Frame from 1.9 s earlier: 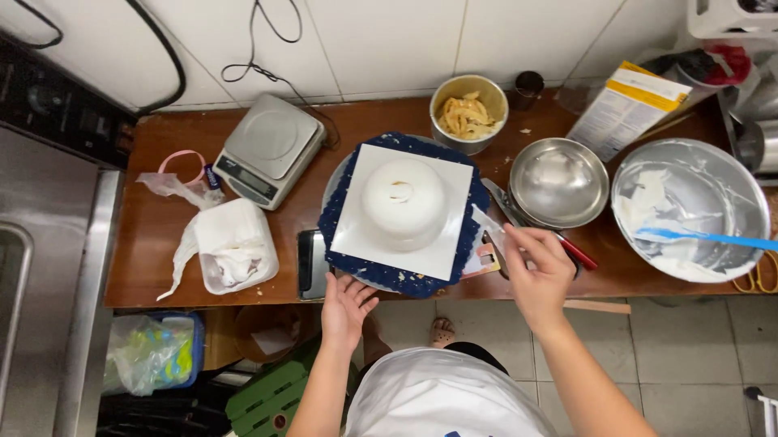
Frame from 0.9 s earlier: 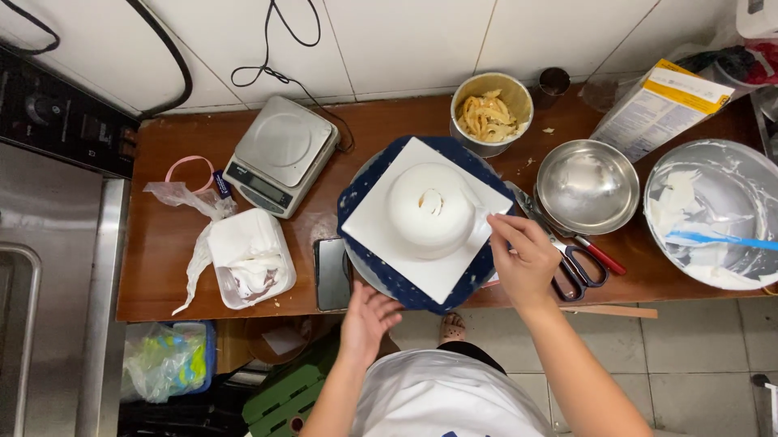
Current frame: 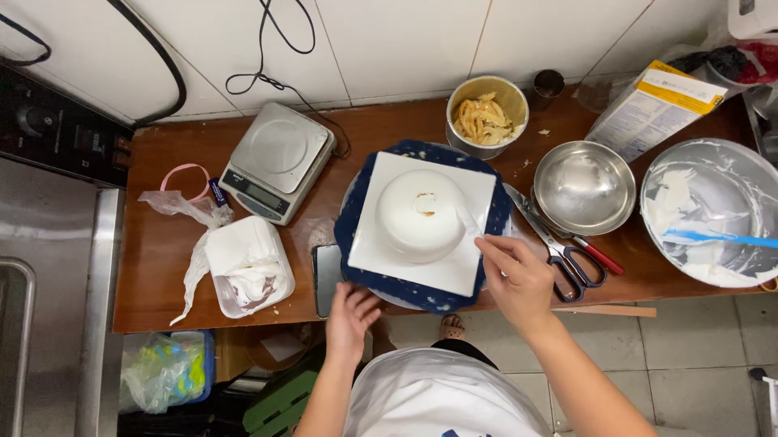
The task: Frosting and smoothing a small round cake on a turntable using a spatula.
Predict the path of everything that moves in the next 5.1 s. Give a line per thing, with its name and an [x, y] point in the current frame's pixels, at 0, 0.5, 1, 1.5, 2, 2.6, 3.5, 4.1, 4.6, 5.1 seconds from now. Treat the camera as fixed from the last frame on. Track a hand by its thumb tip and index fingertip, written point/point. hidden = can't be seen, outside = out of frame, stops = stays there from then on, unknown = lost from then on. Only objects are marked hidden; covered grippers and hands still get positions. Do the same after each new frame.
small clear plastic scraper: [468, 222] [456, 218] [452, 216] [451, 211] [444, 212] [440, 218] [442, 220] [431, 231] [429, 221] [440, 208]
left hand: [337, 287]/[356, 281] [339, 286]/[361, 288] [338, 281]/[364, 288] [329, 277]/[353, 280] [319, 270]/[347, 267] [346, 279]/[381, 302] [326, 262]/[357, 272] [321, 259]/[354, 266] [346, 273]/[385, 299] [326, 261]/[360, 266]
right hand: [488, 254]/[479, 239] [479, 247]/[464, 232] [476, 244]/[462, 232] [475, 238]/[461, 224] [467, 237]/[452, 221] [465, 246]/[447, 227] [461, 248]/[446, 229] [460, 250]/[449, 235] [448, 241]/[437, 229] [458, 218]/[443, 207]

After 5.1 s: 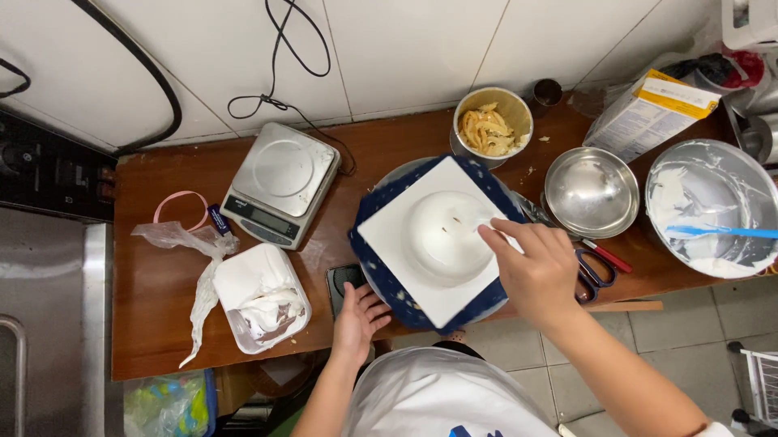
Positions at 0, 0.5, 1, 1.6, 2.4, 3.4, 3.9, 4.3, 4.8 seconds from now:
small clear plastic scraper: [480, 227] [477, 258] [472, 255] [477, 240] [485, 217] [478, 235] [487, 226] [481, 231] [473, 247]
left hand: [346, 283]/[378, 284] [340, 291]/[374, 290] [339, 288]/[373, 284] [349, 290]/[377, 298] [323, 268]/[347, 267] [350, 291]/[384, 297] [340, 285]/[374, 294] [338, 258]/[359, 262] [333, 281]/[366, 277]
right hand: [499, 237]/[485, 227] [495, 277]/[488, 268] [494, 283]/[485, 268] [499, 255]/[489, 248] [498, 232]/[490, 236] [493, 253]/[486, 250] [506, 251]/[499, 247] [501, 241]/[488, 242] [496, 278]/[487, 267]

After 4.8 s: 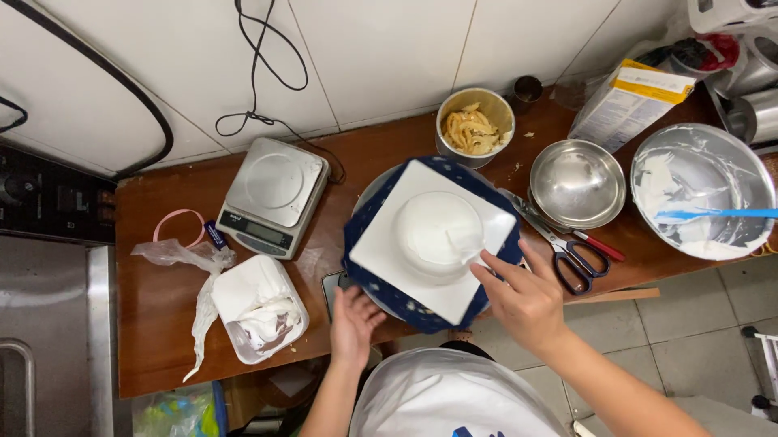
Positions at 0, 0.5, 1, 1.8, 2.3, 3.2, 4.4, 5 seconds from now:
white frosted cake on square board: [438, 234] [436, 230] [433, 235] [440, 231] [440, 230] [446, 238] [458, 239] [458, 239]
turntable covered with blue cloth: [432, 244] [431, 244] [431, 244] [435, 246] [438, 242] [443, 246] [451, 251] [451, 251]
small clear plastic scraper: [463, 246] [463, 246] [472, 250] [488, 250] [488, 256] [534, 314] [757, 272] outside
left hand: [332, 289]/[365, 283] [350, 301]/[393, 312] [359, 300]/[381, 319] [365, 297]/[408, 319] [373, 306]/[425, 338] [354, 312]/[395, 308] [382, 337]/[424, 316] [387, 336]/[429, 320]
right hand: [488, 275]/[478, 265] [485, 275]/[477, 265] [491, 283]/[481, 270] [494, 283]/[494, 274] [494, 293]/[494, 282] [544, 332]/[546, 320] [751, 290]/[750, 264] outside

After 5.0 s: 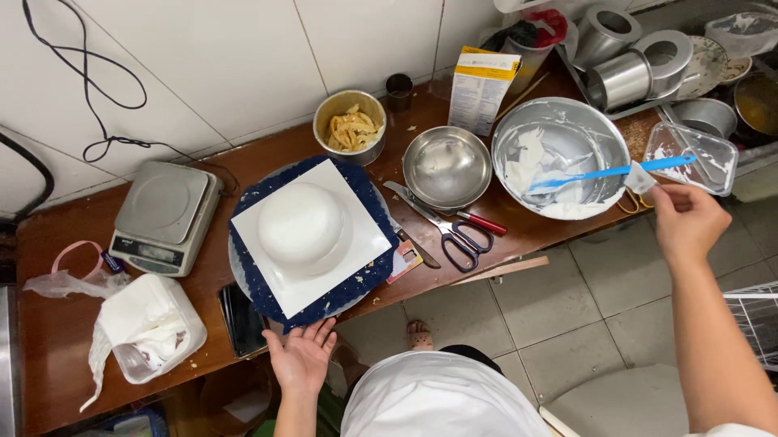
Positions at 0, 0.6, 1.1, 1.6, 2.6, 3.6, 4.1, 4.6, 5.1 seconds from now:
small clear plastic scraper: [639, 180] [586, 209] [545, 193] [530, 191] [442, 243] [406, 238] stops
large metal bowl of white cream: [560, 158] [560, 158] [562, 154] [568, 156] [564, 142] stops
blue spatula: [613, 171] [613, 171] [590, 202] [563, 204] [556, 181] stops
black smartphone: [242, 318] [242, 318] [242, 318] [242, 318] [242, 318] [259, 308] [247, 316] stops
white foam container with piping bag: [152, 328] [152, 328] [152, 328] [152, 328] [152, 328] [152, 328] [145, 333] [137, 334] [137, 334]
left hand: [261, 331]/[312, 312] [264, 332]/[313, 312] [271, 330]/[318, 313] [271, 331]/[319, 312] [303, 334]/[327, 326] [273, 292]/[241, 286] [228, 334]/[204, 323] [274, 364]/[232, 319] [272, 362]/[235, 320]
right hand: [658, 189]/[663, 190] [593, 207]/[598, 210] [560, 195]/[561, 201] [538, 200]/[537, 203] [471, 240]/[469, 244] [388, 337]/[386, 326] [287, 362]/[277, 343] [272, 364]/[267, 347] [279, 357]/[285, 321]

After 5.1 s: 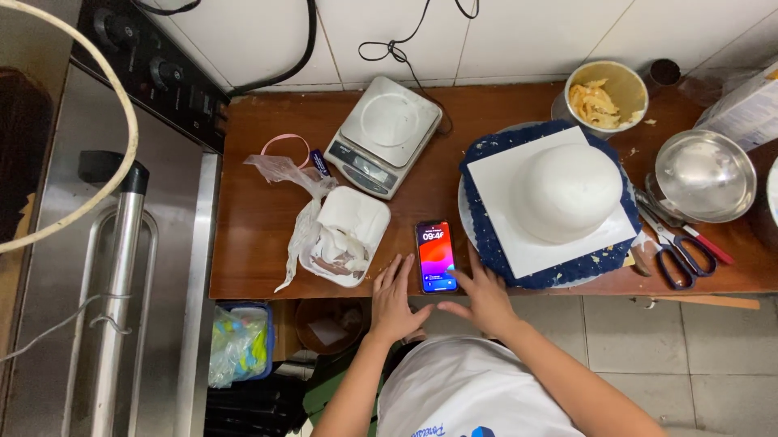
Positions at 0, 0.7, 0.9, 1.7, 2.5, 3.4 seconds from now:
left hand: [431, 308]/[411, 255] [429, 308]/[411, 255] [430, 307]/[412, 255] [429, 305]/[411, 254] [432, 304]/[412, 254] [453, 277]/[432, 251]
right hand: [439, 307]/[449, 273] [423, 298]/[437, 251] [420, 298]/[429, 251] [426, 298]/[438, 257] [452, 298]/[457, 284] [520, 312]/[518, 307]

